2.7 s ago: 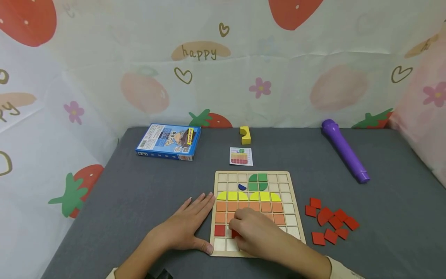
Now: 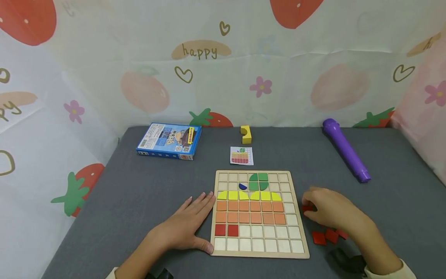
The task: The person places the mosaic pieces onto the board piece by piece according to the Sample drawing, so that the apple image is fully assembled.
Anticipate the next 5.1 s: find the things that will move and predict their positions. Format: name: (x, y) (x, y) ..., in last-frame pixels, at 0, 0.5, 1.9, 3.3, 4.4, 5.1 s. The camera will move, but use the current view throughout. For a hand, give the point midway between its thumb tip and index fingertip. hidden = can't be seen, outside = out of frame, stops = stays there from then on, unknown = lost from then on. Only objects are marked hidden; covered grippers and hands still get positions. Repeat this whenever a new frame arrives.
red square tile: (307, 208) (307, 212) (243, 230) stops
red square tile: (317, 202) (317, 202) (317, 202) (315, 194) (272, 232) (255, 231)
right hand: (296, 208) (298, 211) (238, 226) (301, 194) (263, 230) (247, 229)

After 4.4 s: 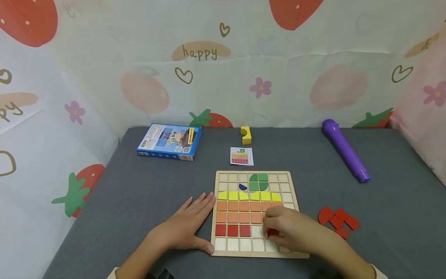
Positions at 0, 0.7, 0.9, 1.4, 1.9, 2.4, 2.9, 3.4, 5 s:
red square tile: (272, 232) (255, 231) stops
red square tile: (337, 222) (337, 222) (337, 222) (337, 222) (329, 216) (323, 211) (316, 209) (287, 231) (270, 231)
right hand: (264, 230) (247, 229) (246, 228) (265, 227) (313, 209) (310, 209) (304, 209) (281, 229) (319, 217)

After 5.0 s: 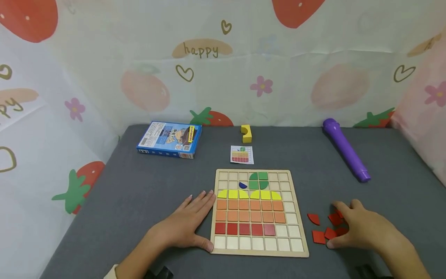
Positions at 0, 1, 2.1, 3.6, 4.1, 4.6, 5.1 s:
red square tile: (318, 237) (309, 211) (280, 229) stops
red quarter-circle tile: (314, 219) (314, 219) (314, 219) (314, 219) (314, 219) (314, 219) (317, 210)
right hand: (319, 217) (297, 210) (272, 232) (313, 219) (318, 206) (315, 203) (306, 209)

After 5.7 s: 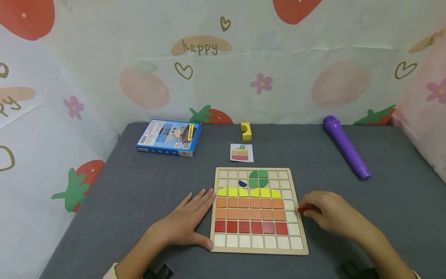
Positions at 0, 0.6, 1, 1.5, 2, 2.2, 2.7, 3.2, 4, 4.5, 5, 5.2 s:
red quarter-circle tile: (305, 209) (245, 226) (219, 234) (218, 239) stops
red square tile: (323, 198) (323, 198) (323, 198) (323, 198) (323, 198) (323, 198) (321, 197) (312, 195) (289, 203) (276, 213) (240, 235) (231, 240)
right hand: (293, 208) (239, 223) (218, 228) (214, 233) (223, 240) (250, 219) (308, 196) (300, 193) (279, 200) (267, 210) (236, 230) (227, 235)

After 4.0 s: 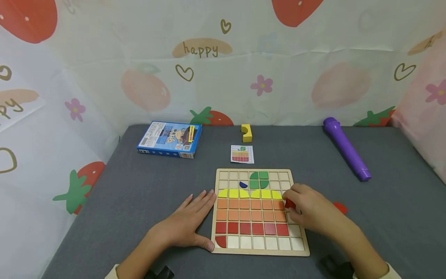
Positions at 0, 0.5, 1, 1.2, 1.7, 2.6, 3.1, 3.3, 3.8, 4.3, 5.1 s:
red square tile: (290, 204) (276, 214) (240, 237) (232, 242) stops
red square tile: (340, 207) (340, 207) (340, 207) (340, 207) (340, 207) (340, 207) (337, 208) (336, 211) (324, 207) (320, 208) (310, 211)
red square tile: (335, 221) (335, 221) (335, 221) (335, 221) (335, 221) (335, 221) (333, 220) (332, 219) (319, 212) (313, 212) (313, 213)
right hand: (279, 202) (268, 211) (236, 231) (228, 236) (229, 240) (248, 209) (316, 208) (318, 212) (308, 207) (305, 206) (295, 210)

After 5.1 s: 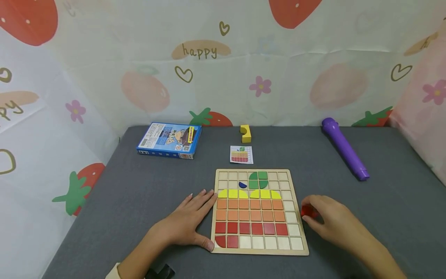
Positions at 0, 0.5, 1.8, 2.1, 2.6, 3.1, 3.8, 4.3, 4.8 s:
red square tile: (308, 210) (265, 232) (242, 241) (242, 242) stops
right hand: (294, 209) (258, 229) (233, 238) (235, 243) (236, 239) (266, 224) (300, 212) stops

